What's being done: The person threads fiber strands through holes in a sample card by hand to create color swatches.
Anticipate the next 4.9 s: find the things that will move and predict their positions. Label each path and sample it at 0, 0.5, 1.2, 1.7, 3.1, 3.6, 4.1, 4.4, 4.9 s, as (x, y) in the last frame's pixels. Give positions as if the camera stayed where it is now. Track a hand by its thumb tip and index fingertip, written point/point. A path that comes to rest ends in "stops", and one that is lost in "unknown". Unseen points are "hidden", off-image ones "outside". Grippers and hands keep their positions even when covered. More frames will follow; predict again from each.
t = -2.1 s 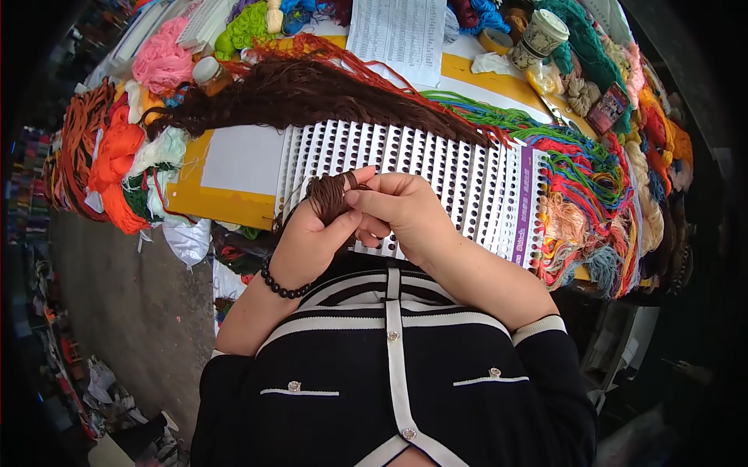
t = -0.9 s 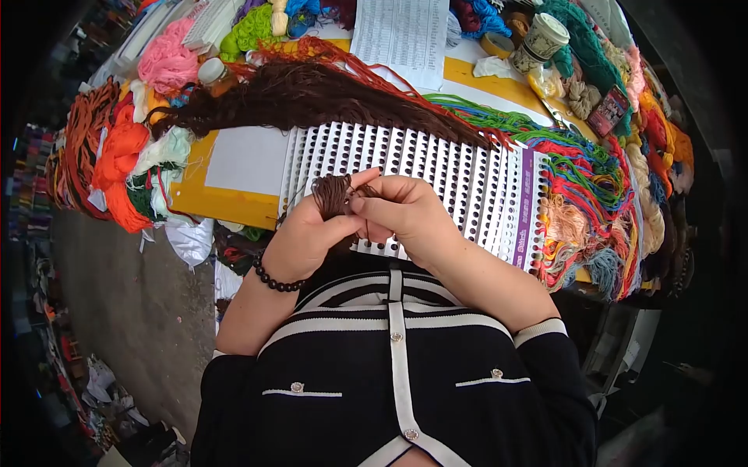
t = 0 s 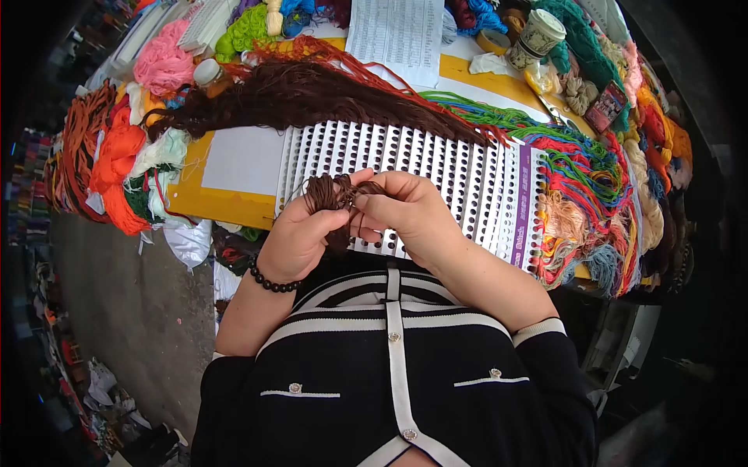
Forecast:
brown thread bundle: (328, 195) (332, 194) (216, 218) (171, 164) (323, 150) (366, 125) (385, 128) (391, 128) (383, 126)
thin lock of brown strands: hidden hidden (463, 135) (537, 195) (561, 221) (527, 199) (539, 217) (535, 210) (522, 193)
white and purple perforated sample card: (524, 207) (524, 207) (524, 207) (524, 207) (524, 207) (532, 221) stops
left hand: (345, 214)/(367, 178) (348, 215)/(367, 178) (136, 175)/(143, 156) (63, 166)/(67, 153) (488, 141)/(488, 150) (507, 146)/(498, 142) (497, 153)/(493, 144) (502, 153)/(501, 141) (484, 147)/(482, 134)
right hand: (364, 202)/(358, 202) (358, 207)/(354, 209) (542, 143)/(526, 125) (642, 206)/(640, 203) (567, 165)/(563, 161) (523, 154)/(520, 157) (511, 153)/(507, 164) (513, 149)/(511, 165) (512, 150)/(509, 154)

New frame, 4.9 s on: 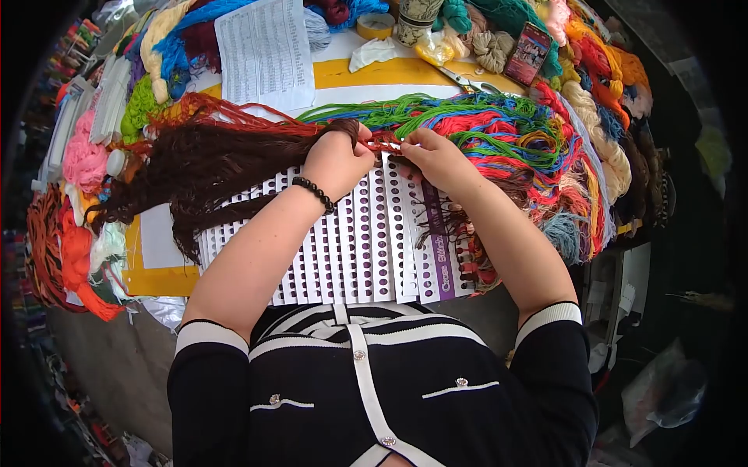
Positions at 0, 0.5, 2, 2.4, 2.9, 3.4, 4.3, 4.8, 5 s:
brown thread bundle: (251, 177) (265, 178) (195, 214) (196, 214) (192, 215) (233, 240) (233, 240) (236, 241) (241, 242)
thin lock of brown strands: (427, 193) (426, 170) hidden hidden hidden hidden hidden hidden hidden
white and purple perforated sample card: (436, 231) (437, 232) (449, 215) (450, 218) (443, 254) (443, 225) stops
left hand: (366, 157)/(363, 142) (399, 156)/(408, 141) (157, 206)/(171, 191) (162, 207)/(182, 197) (205, 234)/(222, 212) (258, 263)/(271, 223) (262, 255)/(272, 219) (266, 263)/(278, 224) (271, 263)/(282, 224)
right hand: (402, 148)/(402, 152) (417, 146)/(413, 147) (466, 170)/(472, 167) (468, 160)/(468, 157) (423, 165)/(428, 148) (268, 248)/(262, 250) (267, 252)/(262, 257) (273, 250)/(273, 259) (274, 250)/(277, 260)

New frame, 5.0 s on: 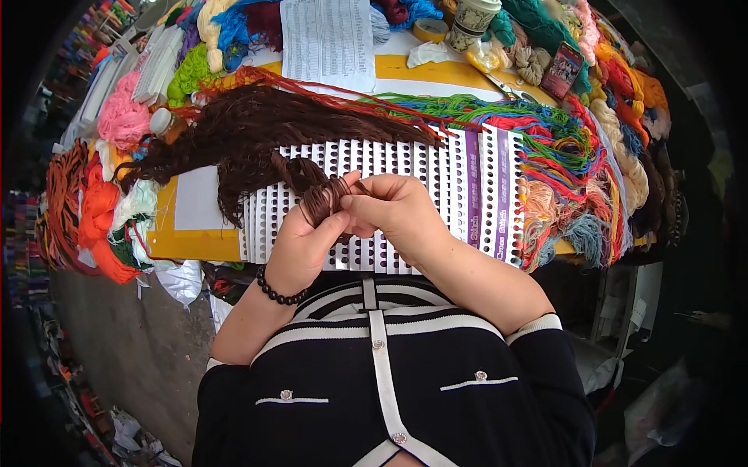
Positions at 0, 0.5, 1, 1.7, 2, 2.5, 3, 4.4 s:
brown thread bundle: (316, 191) (310, 190) (309, 190) (314, 196) (248, 201) (216, 213) (241, 220) (419, 110)
thin lock of brown strands: hidden hidden hidden hidden (462, 132) (542, 206) (552, 222) (496, 220)
left hand: (344, 216)/(358, 181) (327, 198)/(349, 183) (331, 214)/(346, 175) (334, 218)/(352, 187) (211, 188)/(216, 153) (144, 210)/(143, 195) (211, 146)/(224, 133) (461, 120)/(457, 110)
right hand: (350, 203)/(350, 213) (349, 202)/(343, 201) (349, 203)/(341, 205) (359, 207)/(356, 206) (534, 133)/(517, 121) (637, 182)/(635, 185) (635, 145)/(629, 138) (473, 144)/(468, 143)

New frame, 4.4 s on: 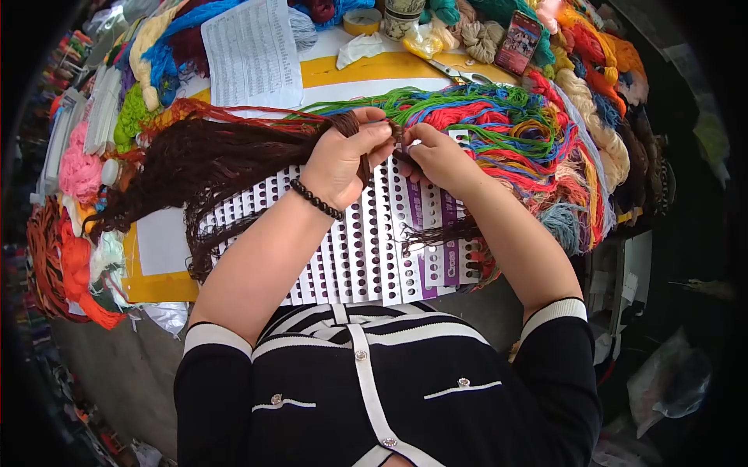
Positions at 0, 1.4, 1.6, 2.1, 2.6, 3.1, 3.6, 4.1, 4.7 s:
brown thread bundle: (333, 126) (197, 173) (197, 202) (242, 235) (236, 244) (227, 241) (214, 242) (243, 242) (244, 243)
thin lock of brown strands: (444, 231) (281, 125) (281, 130) hidden hidden hidden hidden hidden hidden
white and purple perforated sample card: (415, 222) (412, 224) (415, 229) (396, 225) stops
left hand: (383, 128)/(379, 117) (120, 96)/(133, 80) (165, 139)/(184, 132) (278, 254)/(287, 205) (259, 256)/(278, 220) (242, 236)/(270, 222) (224, 236)/(238, 218) (272, 262)/(278, 215) (265, 261)/(279, 221)
right hand: (409, 149)/(404, 147) (411, 152)/(405, 147) (405, 153)/(405, 148) (268, 243)/(265, 249) (267, 252)/(262, 256) (269, 246)/(261, 246) (306, 198)/(296, 203) (263, 251)/(268, 261) (269, 259)/(271, 266)

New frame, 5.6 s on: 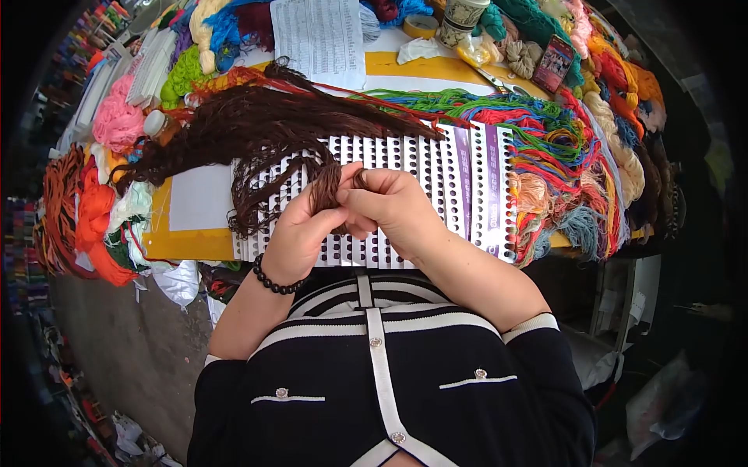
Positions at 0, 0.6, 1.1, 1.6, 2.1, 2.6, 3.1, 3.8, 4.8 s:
brown thread bundle: (324, 184) (324, 184) (246, 194) (204, 226) (230, 208) (345, 143) (358, 139) (365, 133) (85, 293)
thin lock of brown strands: hidden hidden (505, 132) (524, 204) (591, 216) (576, 196) (570, 192) (493, 153) hidden
white and purple perforated sample card: (462, 187) (462, 187) (462, 187) (462, 187) (462, 187) (487, 197) (496, 200) (499, 201) (448, 208)
left hand: (340, 209)/(358, 172) (333, 202)/(355, 171) (201, 182)/(202, 148) (140, 218)/(139, 207) (218, 126)/(232, 110) (468, 124)/(469, 126) (469, 141)/(465, 132) (480, 140)/(484, 128) (28, 298)/(27, 278)
right hand: (346, 197)/(344, 204) (349, 197)/(344, 201) (578, 131)/(563, 119) (643, 174)/(643, 180) (608, 137)/(603, 129) (486, 133)/(481, 146) (478, 134)/(477, 147) (494, 136)/(489, 134) (426, 138)/(435, 133)

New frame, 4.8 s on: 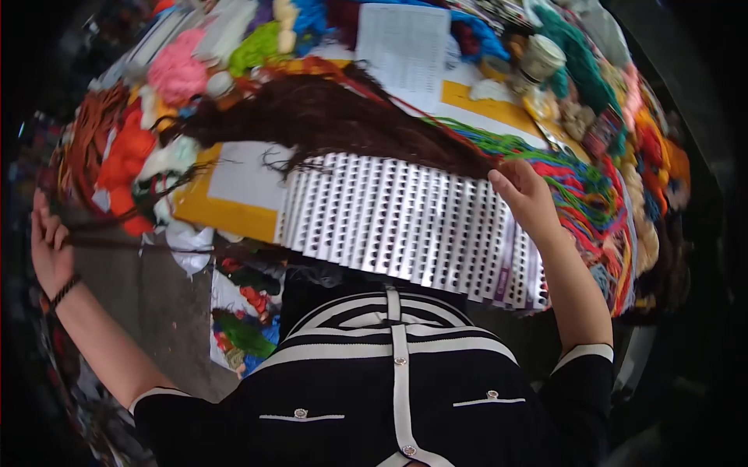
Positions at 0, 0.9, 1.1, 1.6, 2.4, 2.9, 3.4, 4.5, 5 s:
brown thread bundle: (99, 231) (194, 281) (197, 299) (188, 288) (219, 264) (230, 274) (279, 252) hidden (208, 252)
dark brown yarn skein: (657, 239) hidden hidden hidden hidden hidden hidden (665, 261) hidden
left hand: (35, 216)/(40, 194) (142, 274)/(147, 253) (157, 288)/(162, 274) (178, 301)/(196, 253) (231, 283)/(233, 274) (221, 280)/(222, 276) (285, 275)/(297, 278) (154, 201)/(161, 193) (161, 229)/(172, 223)
right hand: (494, 178)/(500, 176) (290, 290)/(287, 273) (317, 291)/(314, 286) (211, 264)/(204, 269) (213, 288)/(179, 280) (247, 291)/(246, 290) (298, 248)/(288, 234) (647, 276)/(652, 279) unknown

